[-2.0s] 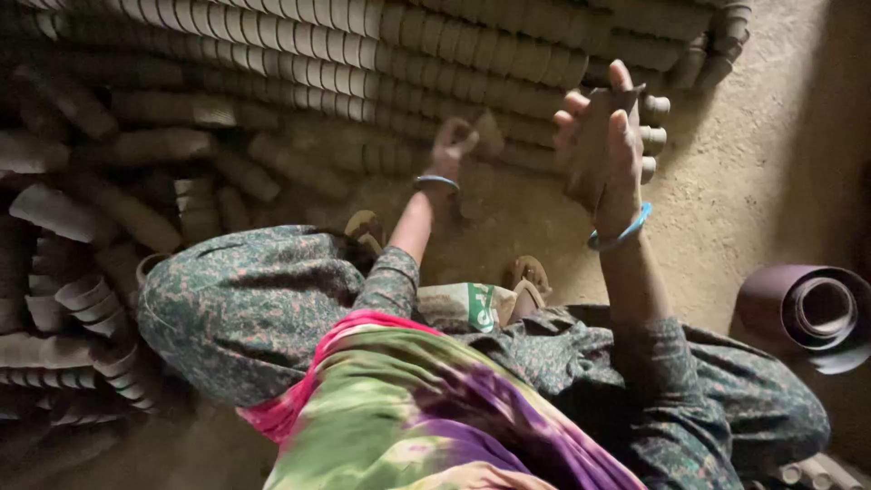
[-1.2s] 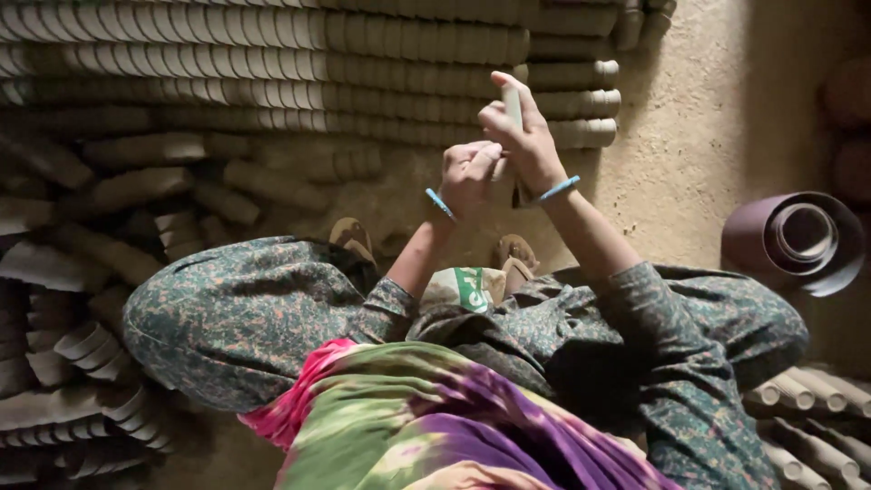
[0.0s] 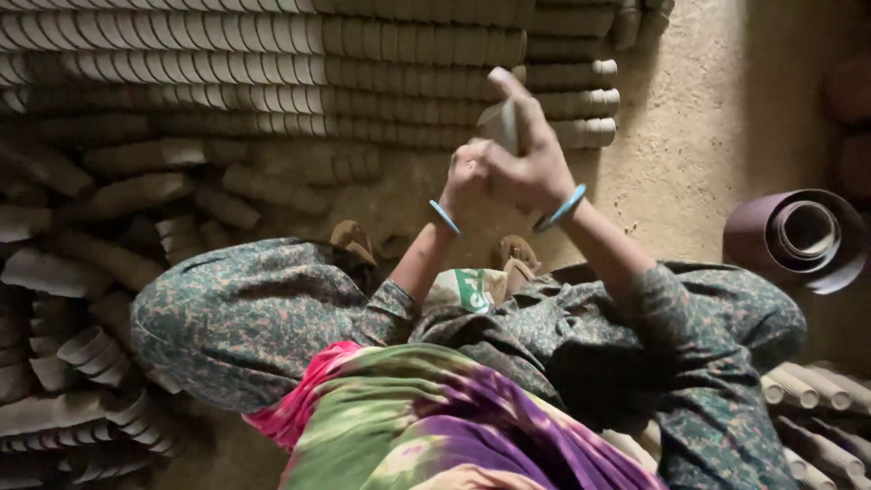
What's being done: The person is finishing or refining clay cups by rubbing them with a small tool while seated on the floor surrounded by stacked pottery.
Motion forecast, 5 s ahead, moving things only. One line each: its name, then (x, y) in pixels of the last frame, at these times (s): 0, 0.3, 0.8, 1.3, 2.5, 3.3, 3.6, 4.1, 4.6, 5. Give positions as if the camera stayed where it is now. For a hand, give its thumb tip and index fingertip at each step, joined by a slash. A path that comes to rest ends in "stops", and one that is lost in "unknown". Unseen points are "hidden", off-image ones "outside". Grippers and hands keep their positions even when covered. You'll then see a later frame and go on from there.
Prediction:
sandpaper piece: (501, 129) (497, 135) (528, 128) (498, 195) (507, 169) (489, 158) (499, 120) (502, 178) (498, 141) (469, 133)
small clay cup: (485, 152) (483, 150) (507, 163) (485, 134) (470, 155) (470, 145) (488, 164) (478, 132) (483, 152) (483, 157)
left hand: (508, 151)/(517, 151) (484, 131)/(487, 148) (495, 142)/(501, 145) (472, 122)/(476, 115) (466, 118)/(466, 139) (465, 116)/(499, 118) (494, 149)/(496, 121) (441, 110)/(461, 95) (487, 136)/(498, 153) (488, 138)/(507, 154)
right hand: (474, 157)/(492, 87) (479, 151)/(503, 76) (509, 125)/(520, 69) (529, 117)/(476, 129) (507, 205)/(489, 134) (467, 225)/(455, 149) (483, 128)/(495, 65) (527, 131)/(502, 94) (475, 150)/(508, 82) (450, 148)/(467, 84)

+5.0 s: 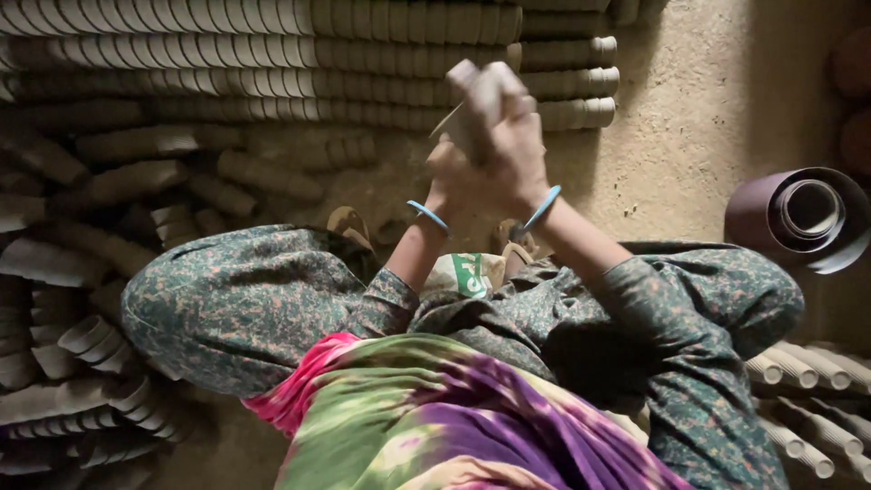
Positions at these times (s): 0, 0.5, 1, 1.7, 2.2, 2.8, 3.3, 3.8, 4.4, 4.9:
sandpaper piece: (460, 125) (503, 157) (556, 110) (531, 144) (529, 143) (529, 148) (498, 113) (507, 126) (536, 94) (509, 88)
small clay cup: (475, 149) (475, 156) (417, 111) (449, 173) (467, 173) (467, 173) hidden hidden hidden hidden
small clay cup: (366, 147) (366, 147) (366, 147) (366, 147) (366, 147) (418, 145) (448, 113) (485, 119) (445, 93) (483, 130)
left hand: (480, 130)/(499, 145) (458, 123)/(485, 138) (428, 103)/(411, 85) (460, 181)/(447, 155) (455, 171)/(443, 152) (444, 141)/(437, 141) (443, 98)/(470, 101) (480, 109)/(498, 126) (425, 83)/(437, 92) (490, 126)/(508, 139)
right hand: (441, 140)/(456, 74) (502, 105)/(491, 95) (588, 62)/(572, 45) (541, 89)/(538, 63) (538, 93)/(534, 68) (542, 98)/(534, 74) (472, 137)/(500, 55) (525, 79)/(502, 68) (500, 105)/(556, 12) (486, 79)/(505, 33)

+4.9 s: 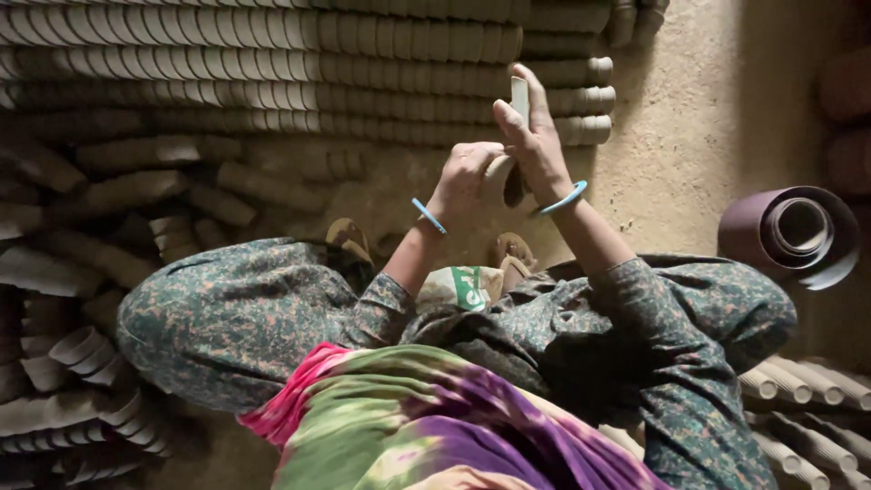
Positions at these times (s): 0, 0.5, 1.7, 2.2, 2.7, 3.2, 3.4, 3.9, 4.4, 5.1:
sandpaper piece: (519, 116) (512, 106) (459, 143) (473, 122) (527, 164) (465, 148) (511, 99) (523, 170) (540, 158) (544, 159)
small clay cup: (499, 174) (498, 175) hidden hidden (507, 174) (503, 174) (501, 174) (483, 153) (459, 163) (470, 171)
small clay cup: (354, 165) (354, 165) (354, 165) (354, 165) (354, 165) (354, 165) (354, 165) (354, 165) (354, 165) (354, 146)
left hand: (498, 150)/(515, 163) (502, 158)/(495, 165) (461, 127)/(478, 119) (491, 137)/(504, 154) (478, 131)/(501, 148) (508, 161)/(501, 117) (508, 155)/(511, 147) (469, 119)/(488, 128) (477, 164)/(477, 149) (405, 163)/(405, 154)
right hand: (496, 108)/(516, 62) (494, 109)/(512, 59) (439, 189)/(433, 132) (463, 142)/(494, 72) (519, 95)/(516, 83) (430, 188)/(442, 113) (493, 101)/(506, 60) (562, 109)/(522, 103) (543, 94)/(541, 63) (539, 112)/(536, 83)

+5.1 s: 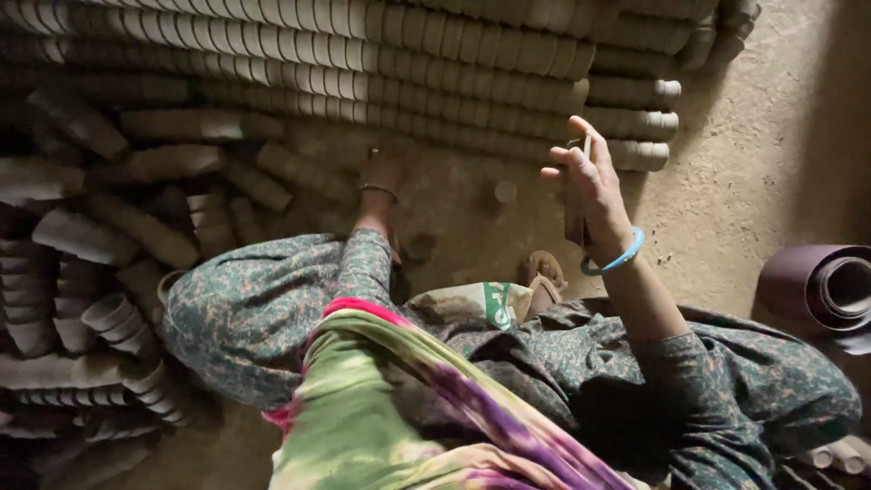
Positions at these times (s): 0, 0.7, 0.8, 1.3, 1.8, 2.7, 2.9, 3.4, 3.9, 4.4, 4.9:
sandpaper piece: (576, 197) (588, 178) (588, 172) (551, 155) (533, 212) (563, 139) (509, 177) (583, 134) (557, 127) (553, 123) (559, 134)
small clay cup: (385, 161) (470, 136) (509, 150) (570, 209) (614, 213) (551, 208) (551, 208) (551, 208) (566, 221) (557, 205) (559, 204)
left hand: (429, 172)/(430, 162) (440, 102)/(447, 102) (457, 114)/(481, 110) (534, 158)/(537, 164) (516, 141)/(522, 148) (525, 156)/(530, 172) (516, 150)/(506, 178) (507, 144)/(520, 152) (529, 156)/(532, 175) (523, 153)/(514, 175) (523, 155)/(537, 155)
right hand: (578, 151)/(578, 118) (618, 129)/(610, 100) (601, 128)/(610, 94) (517, 166)/(555, 101) (590, 136)/(532, 134) (547, 129)/(562, 91) (476, 196)/(506, 132) (572, 121)/(590, 89) (540, 118)/(560, 79) (539, 122)/(557, 85) (554, 122)/(570, 88)

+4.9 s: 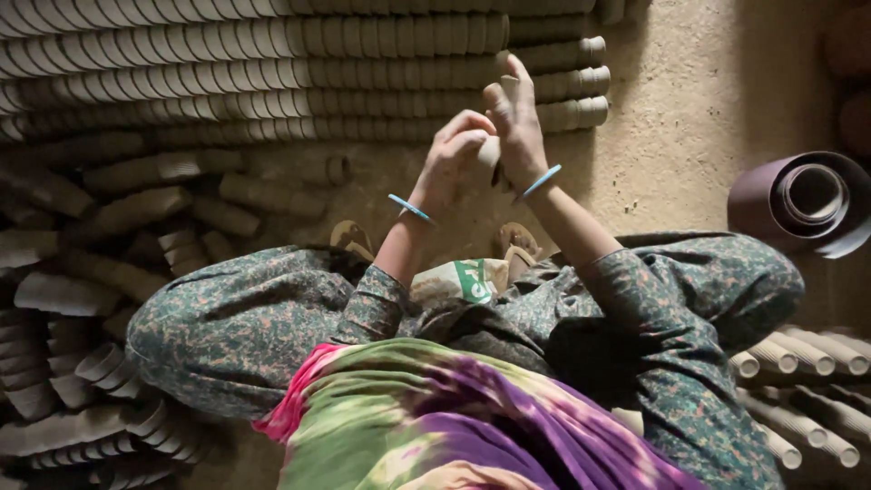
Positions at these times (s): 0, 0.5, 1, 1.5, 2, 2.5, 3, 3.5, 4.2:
sandpaper piece: (506, 102) (503, 97) (447, 146) (477, 190) (525, 144) (534, 163) (524, 170) (527, 153) (514, 139)
small clay cup: (487, 157) (491, 167) (480, 158) (463, 145) (442, 149) (458, 179) (458, 179) (458, 179) hidden
small clay cup: (333, 170) (333, 170) (333, 170) (333, 170) (333, 170) (333, 170) (337, 175) (399, 119) (480, 166)
left hand: (476, 129)/(490, 127) (483, 131)/(487, 148) (429, 136)/(451, 103) (444, 115)/(470, 133) (461, 145)/(450, 124) (465, 163)/(463, 139) (358, 175)/(357, 171) (373, 101)/(405, 103) (478, 111)/(489, 136)
right hand: (495, 90)/(509, 56) (482, 85)/(503, 50) (418, 169)/(437, 93) (514, 112)/(469, 114) (558, 71)/(527, 83) (562, 97)/(538, 89) (548, 109)/(526, 103) (552, 89)/(534, 83) (507, 82)/(509, 63)

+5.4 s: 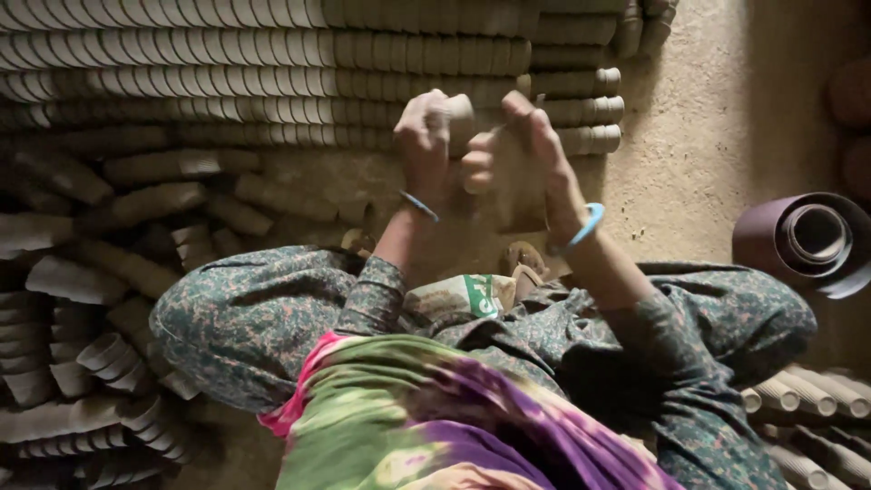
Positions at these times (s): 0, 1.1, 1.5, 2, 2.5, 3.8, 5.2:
sandpaper piece: (517, 170) (513, 134) (529, 106) (503, 125) (516, 124) (522, 118) (568, 132)
small clay cup: (456, 122) (491, 154) (516, 176) (492, 158) (500, 154) (509, 177) (478, 163)
left hand: (442, 102)/(446, 101) (485, 126)/(511, 130) (506, 141)/(513, 154) (506, 136)/(510, 134) (506, 131)/(509, 144) (499, 138)/(520, 124) (491, 183)/(481, 141)
right hand: (542, 116)/(503, 101) (500, 146)/(530, 80) (512, 107)/(526, 56) (481, 137)/(517, 69) (503, 131)/(523, 83) (498, 117)/(536, 57) (561, 77)/(573, 58)

